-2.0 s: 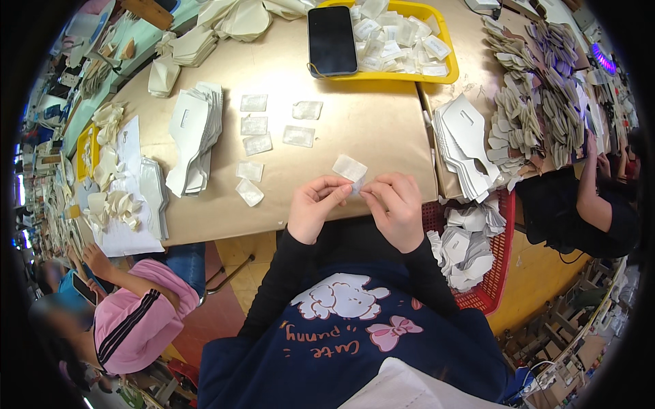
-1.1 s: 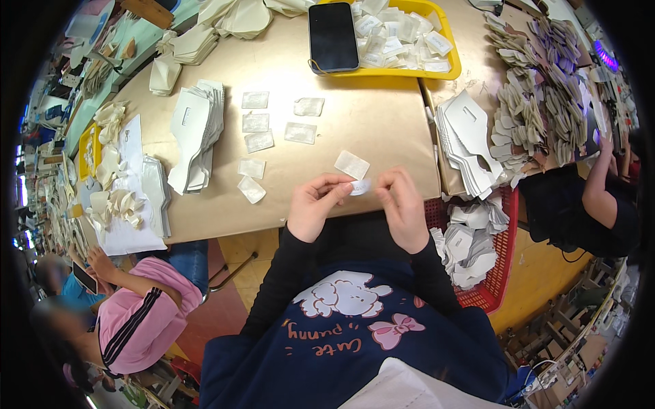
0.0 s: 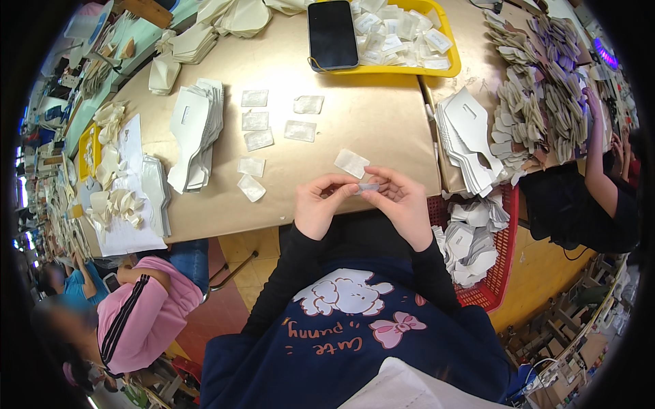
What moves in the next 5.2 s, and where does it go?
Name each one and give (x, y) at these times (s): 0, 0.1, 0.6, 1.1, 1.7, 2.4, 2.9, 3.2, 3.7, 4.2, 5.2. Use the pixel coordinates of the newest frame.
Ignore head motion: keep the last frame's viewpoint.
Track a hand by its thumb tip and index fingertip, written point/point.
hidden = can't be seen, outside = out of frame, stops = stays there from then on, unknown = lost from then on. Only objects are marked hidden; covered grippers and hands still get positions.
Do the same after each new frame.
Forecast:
small white printed label: (367, 187) (366, 187) (382, 184) (364, 182) (331, 183) (331, 181) (331, 182) (336, 182) stops
cream rectangular patch: (352, 163) (352, 163) (354, 165) (341, 183) (333, 183) (334, 184) (334, 183) (340, 183) stops
left hand: (355, 187)/(355, 182) (354, 188)/(353, 182) (339, 156)/(336, 139) (324, 182)/(325, 178) (323, 189)/(325, 178) stops
right hand: (367, 188)/(365, 179) (365, 192)/(363, 184) (387, 183)/(384, 178) (367, 183)/(367, 180) (337, 182)/(340, 184) (339, 179)/(342, 184) (339, 180)/(342, 184) (350, 184)/(355, 191) (351, 183)/(355, 191) (356, 183)/(370, 188) (349, 207)/(347, 180)

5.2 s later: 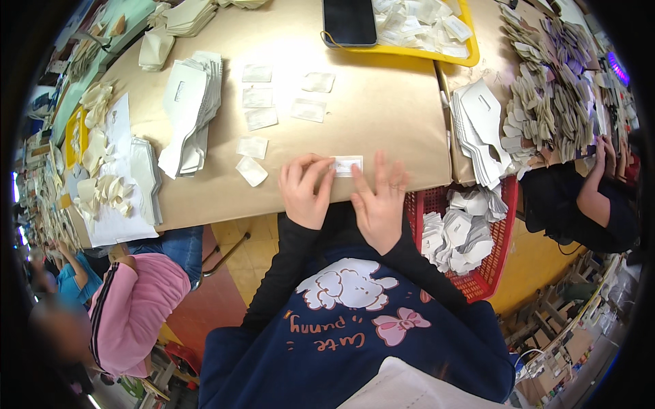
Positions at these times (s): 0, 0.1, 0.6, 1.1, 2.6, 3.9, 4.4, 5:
white slotted shoe panel: (483, 117) (483, 117) (483, 117) (497, 118) (354, 175) stops
left hand: (330, 171)/(329, 157) (340, 181)/(342, 166) (351, 204)/(344, 170) (318, 195)/(312, 172) (330, 174)/(324, 163) (329, 175)/(322, 165) (329, 174)/(331, 164) (328, 174)/(330, 163)
right hand: (355, 192)/(355, 164) (351, 193)/(349, 166) (470, 139)/(476, 122) (501, 130)/(509, 129) (372, 177)/(370, 164) (373, 176)/(370, 165) (372, 175)/(367, 162) (372, 173)/(363, 163)

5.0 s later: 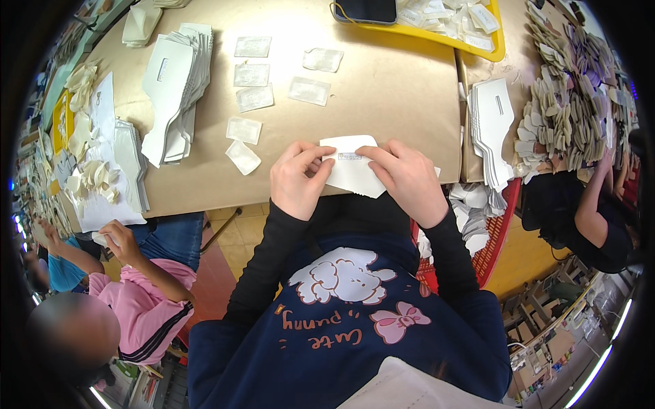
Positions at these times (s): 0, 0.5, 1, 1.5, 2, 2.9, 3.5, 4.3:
left hand: (328, 161)/(330, 150) (327, 161)/(323, 150) (336, 157)/(326, 151) (342, 180)/(342, 159) (344, 196)/(345, 163) (332, 173)/(335, 160) (333, 173)/(337, 164) (335, 174)/(337, 169)
right hand: (376, 164)/(367, 153) (369, 161)/(364, 149) (367, 165)/(363, 158) (373, 187)/(361, 163) (378, 196)/(359, 167) (371, 190)/(351, 164) (352, 179)/(357, 174) (355, 176)/(357, 174)

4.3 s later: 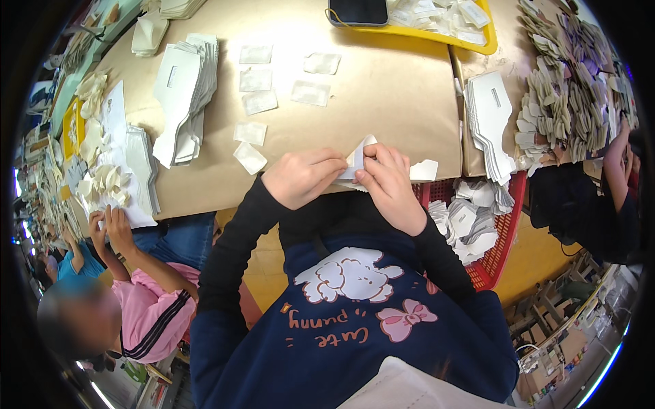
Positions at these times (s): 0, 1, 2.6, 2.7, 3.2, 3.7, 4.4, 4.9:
left hand: (338, 172)/(340, 167) (337, 165)/(337, 161) (334, 168)/(322, 170) (334, 168)/(321, 170) (331, 153)/(316, 153) (337, 163)/(333, 150) (338, 155)/(336, 146) (337, 162)/(337, 142)
right hand: (358, 173)/(361, 172) (357, 172)/(360, 174) (369, 184)/(354, 168) (369, 183)/(354, 168) (369, 178)/(355, 164) (372, 163)/(366, 144) (369, 157)/(362, 141) (364, 176)/(349, 160)

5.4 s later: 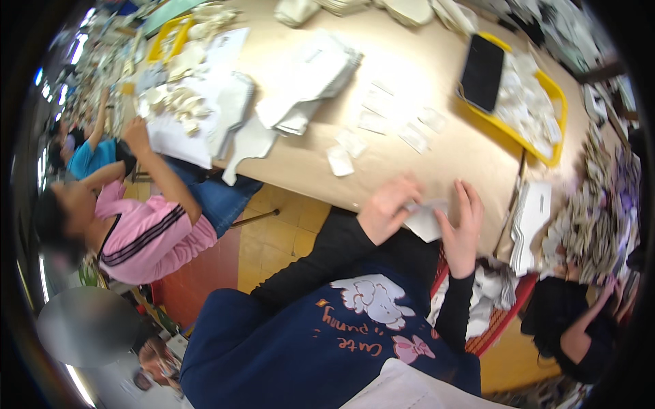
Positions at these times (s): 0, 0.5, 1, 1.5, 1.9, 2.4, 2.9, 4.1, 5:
white slotted shoe panel: (426, 219) (442, 225) (424, 181) (309, 77) (297, 62) (308, 71) stops
white slotted shoe panel: (535, 213) (535, 213) (535, 213) (535, 213) (535, 213) (535, 213) (529, 205) (461, 214) (470, 216)
cream patch with printed label: (340, 161) (340, 161) (340, 161) (340, 161) (340, 161) (340, 161) hidden (362, 131) (422, 183)
cream patch with printed label: (351, 143) (351, 143) (351, 143) (351, 143) (351, 143) (351, 143) (351, 143) (364, 130) (407, 164)
left hand: (411, 209)/(415, 199) (417, 215)/(424, 203) (384, 173)/(387, 166) (289, 98)/(266, 82) (264, 72)/(232, 57) (306, 61)/(312, 23) (348, 165)/(358, 157) (351, 138)/(347, 131) (400, 168)/(396, 146)
right hand: (441, 211)/(456, 186) (452, 219)/(453, 220) (473, 200)/(499, 181) (463, 199)/(476, 181) (461, 197)/(475, 180) (460, 196)/(472, 180) (532, 210)/(546, 209) (477, 203)/(478, 196) (414, 221)/(416, 201)

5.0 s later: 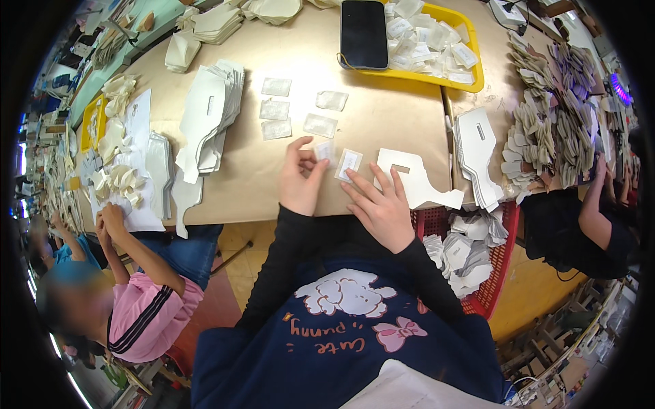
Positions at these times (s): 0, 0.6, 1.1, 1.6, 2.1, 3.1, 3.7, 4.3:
cream patch with printed label: (349, 165) (352, 165) (358, 172) (358, 171) (360, 187) (353, 182) stops
cream patch with printed label: (324, 153) (291, 151) stops
left hand: (323, 160)/(311, 141) (349, 176)/(343, 161) (337, 175)/(349, 162) (346, 175)/(344, 166) (346, 187)/(353, 180) (341, 182)/(339, 179) (336, 192)/(335, 184) (341, 192)/(340, 181)
right hand: (357, 203)/(349, 185) (411, 168)/(422, 156) (441, 171)/(445, 161) (373, 180)/(375, 162) (368, 183)/(368, 184) (368, 185)/(369, 175) (362, 200)/(357, 185) (367, 198)/(360, 177)

